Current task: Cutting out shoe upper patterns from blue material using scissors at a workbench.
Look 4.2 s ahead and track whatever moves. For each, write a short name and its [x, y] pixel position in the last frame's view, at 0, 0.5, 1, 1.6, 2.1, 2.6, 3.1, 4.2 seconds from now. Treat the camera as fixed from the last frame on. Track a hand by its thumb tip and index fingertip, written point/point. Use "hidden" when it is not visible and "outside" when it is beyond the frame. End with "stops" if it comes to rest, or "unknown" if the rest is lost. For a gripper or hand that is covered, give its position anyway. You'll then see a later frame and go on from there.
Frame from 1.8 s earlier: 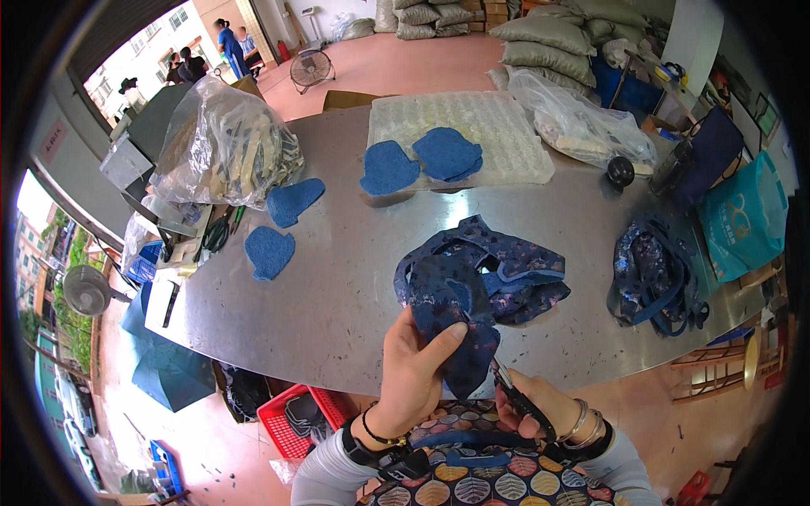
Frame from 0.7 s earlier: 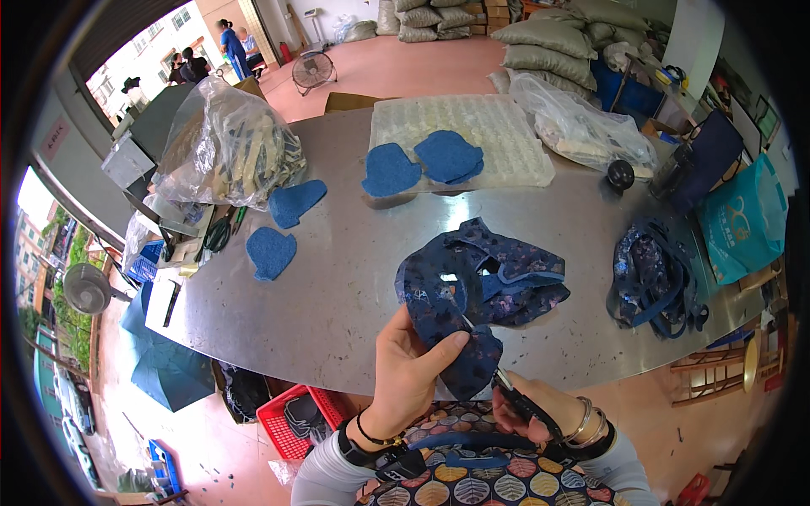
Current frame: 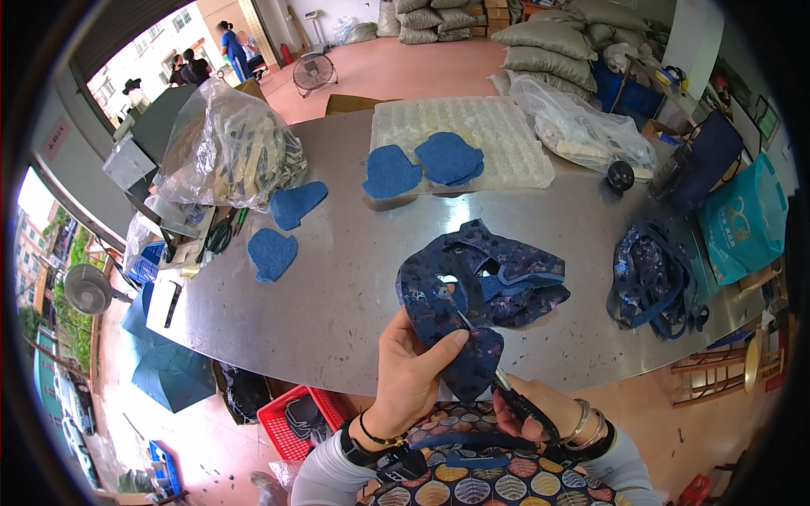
navy floral fabric shoe upper: [443, 323] [437, 315] [430, 319] [439, 319] [429, 322] [426, 322] [432, 317] [439, 340]
black-handled scissors: [502, 385] [497, 380] [492, 381] [496, 382] [487, 388] [488, 388] [497, 359] [477, 343]
left hand: [464, 335]/[452, 296] [452, 329]/[445, 294] [453, 335]/[439, 301] [456, 332]/[446, 300] [442, 334]/[432, 298] [448, 338]/[435, 293] [436, 329]/[428, 289] [431, 349]/[429, 314]
right hand: [520, 431]/[497, 406] [497, 384]/[484, 417] [506, 411]/[488, 406] [499, 396]/[493, 412] [497, 386]/[479, 413] [486, 428]/[485, 408] [514, 408]/[483, 400] [471, 391]/[458, 371]

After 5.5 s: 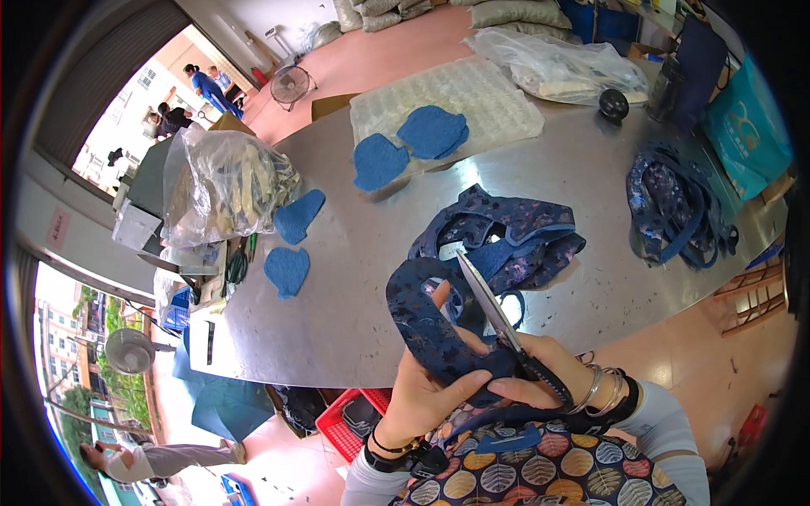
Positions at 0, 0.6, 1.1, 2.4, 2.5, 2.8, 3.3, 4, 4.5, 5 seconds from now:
navy floral fabric shoe upper: [433, 339] [393, 338] [397, 335] [401, 339] [401, 339] [402, 342] [401, 342] [418, 337] stops
black-handled scissors: [515, 345] [545, 376] [540, 384] [536, 395] [536, 395] [538, 393] [542, 388] [540, 381] [542, 372] [548, 377]
left hand: [481, 369]/[438, 294] [447, 389]/[413, 310] [442, 389]/[426, 326] [442, 391]/[439, 346] [442, 392]/[439, 349] [443, 393]/[439, 364] [446, 379]/[423, 316] [461, 365]/[432, 306] [458, 368]/[423, 301] [461, 369]/[433, 312]
right hand: [493, 389]/[488, 360] [570, 440]/[563, 379] [569, 429]/[572, 363] [555, 434]/[553, 385] [555, 435]/[552, 385] [563, 425]/[561, 384] [566, 404]/[561, 382] [567, 438]/[546, 383] [575, 432]/[563, 381] [580, 436]/[566, 380]

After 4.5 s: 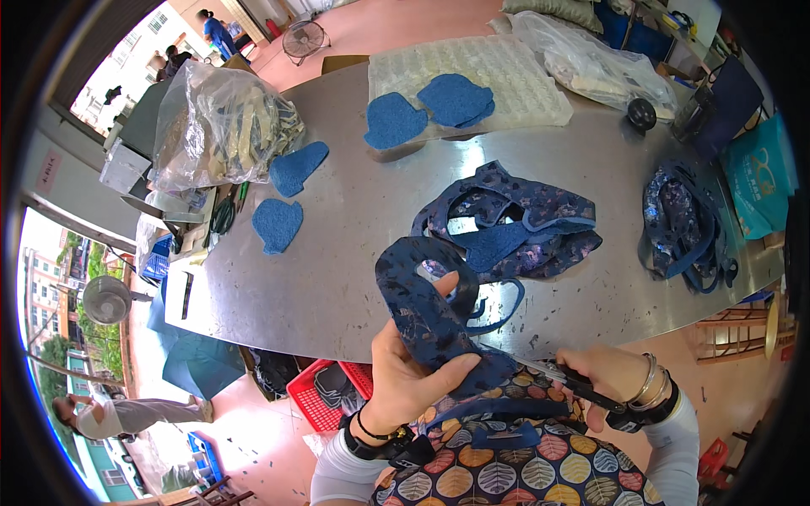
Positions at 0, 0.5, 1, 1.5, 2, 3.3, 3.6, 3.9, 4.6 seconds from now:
navy floral fabric shoe upper: [428, 320] [430, 319] [441, 312] [447, 313] [436, 319] [425, 312] [416, 310] stops
black-handled scissors: [547, 369] [552, 375] [547, 374] [535, 361] [527, 374] [528, 341] [524, 367] stops
left hand: [472, 357]/[441, 277] [474, 359]/[451, 290] [481, 340]/[449, 273] [485, 337]/[458, 274] [468, 339]/[441, 278] [462, 336]/[428, 268] [469, 332]/[427, 265] stops
right hand: [577, 437]/[564, 381] [580, 441]/[568, 380] [551, 441]/[556, 379] [541, 430]/[539, 386] [534, 399]/[523, 392] [532, 397]/[528, 373] [528, 428]/[508, 384] [527, 437]/[507, 383] [527, 429]/[505, 390]

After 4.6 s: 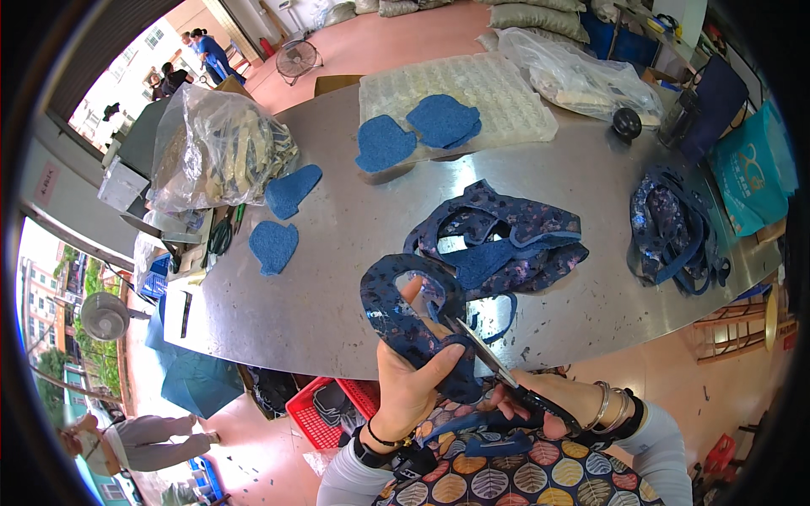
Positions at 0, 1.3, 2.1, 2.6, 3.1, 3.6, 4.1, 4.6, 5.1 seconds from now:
navy floral fabric shoe upper: [408, 329] [415, 329] [406, 332] [444, 336] [463, 352] [445, 346] [429, 347] stops
black-handled scissors: [509, 379] [510, 375] [515, 357] [508, 338] [504, 364] [486, 346] [480, 383] stops
left hand: [460, 345]/[418, 283] [461, 351]/[426, 284] [455, 356]/[415, 288] [432, 327]/[447, 307] [449, 342]/[461, 317] [446, 350]/[452, 313] [433, 355]/[413, 307] [434, 346]/[408, 305] [436, 348]/[411, 305]
right hand: [520, 437]/[497, 400] [545, 437]/[518, 401] [534, 405]/[521, 391] [484, 382]/[496, 362] [493, 404]/[503, 382] [479, 387]/[483, 390] [505, 440]/[461, 383] [494, 443]/[469, 382] [521, 433]/[466, 387]

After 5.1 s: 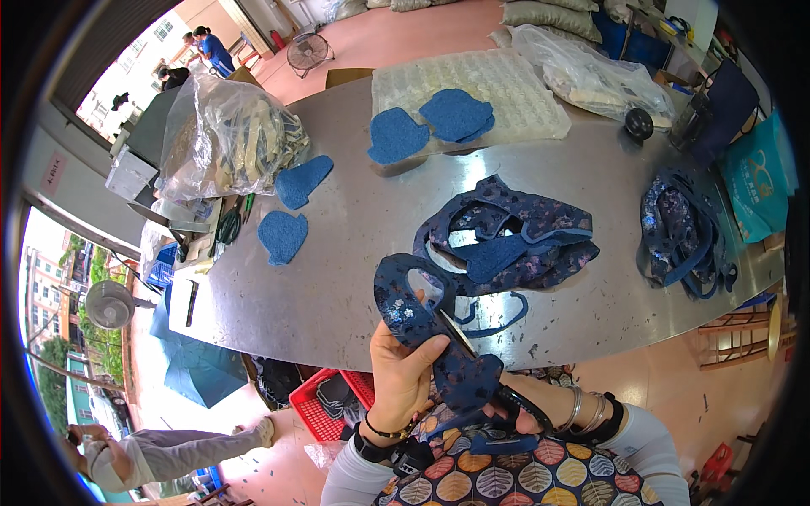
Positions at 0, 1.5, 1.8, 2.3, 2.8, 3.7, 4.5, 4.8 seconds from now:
navy floral fabric shoe upper: [437, 335] [437, 333] [440, 330] [441, 330] [438, 334] [441, 324] [450, 318] [447, 318]
black-handled scissors: [492, 379] [489, 373] [491, 373] [492, 371] [496, 372] [505, 376] [506, 368] [513, 376]
left hand: [446, 341]/[423, 297] [440, 343]/[434, 301] [448, 340]/[440, 304] [450, 337]/[439, 301] [433, 327]/[442, 289] [451, 332]/[437, 288] [433, 308]/[447, 294] [442, 326]/[455, 310]
right hand: [529, 430]/[474, 383] [523, 432]/[489, 394] [506, 439]/[496, 392] [501, 438]/[496, 384] [510, 437]/[499, 386] [514, 438]/[505, 388] [529, 434]/[515, 387] [541, 434]/[525, 393]

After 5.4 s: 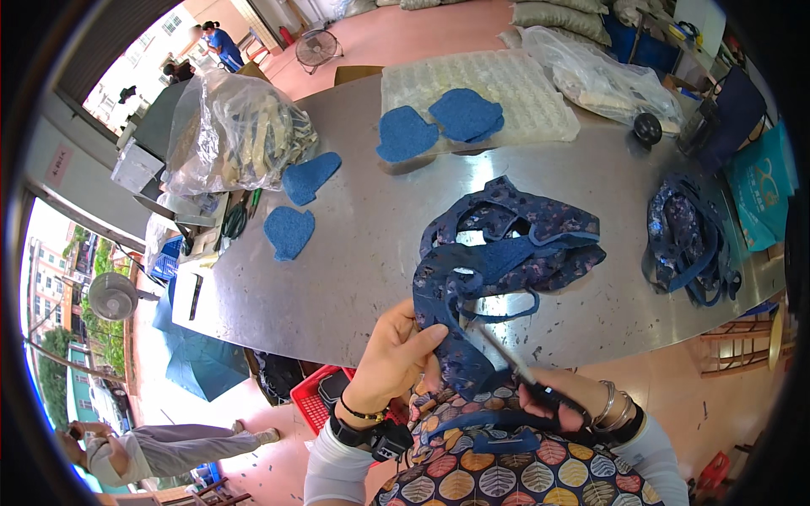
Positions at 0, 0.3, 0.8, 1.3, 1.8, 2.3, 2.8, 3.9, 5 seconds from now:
navy floral fabric shoe upper: [449, 323] [471, 339] [436, 287] [443, 327] [450, 337] [455, 339] [459, 339] [450, 331] [457, 332]
black-handled scissors: [521, 373] [586, 280] [601, 319] [507, 370] [523, 393] [536, 396] [536, 393] [528, 390] [527, 393]
left hand: [440, 329]/[452, 308] [459, 352]/[476, 328] [395, 282]/[404, 274] [453, 350]/[449, 310] [449, 355]/[448, 320] [454, 351]/[454, 315] [443, 334]/[459, 307] [454, 344]/[456, 315] [449, 341]/[448, 305]
right hand: [534, 371]/[517, 393] [547, 323]/[552, 304] [563, 345]/[563, 339] [524, 428]/[492, 395] [533, 444]/[521, 412] [535, 443]/[517, 404] [544, 452]/[536, 405] [539, 456]/[529, 400] [533, 385]/[517, 416]

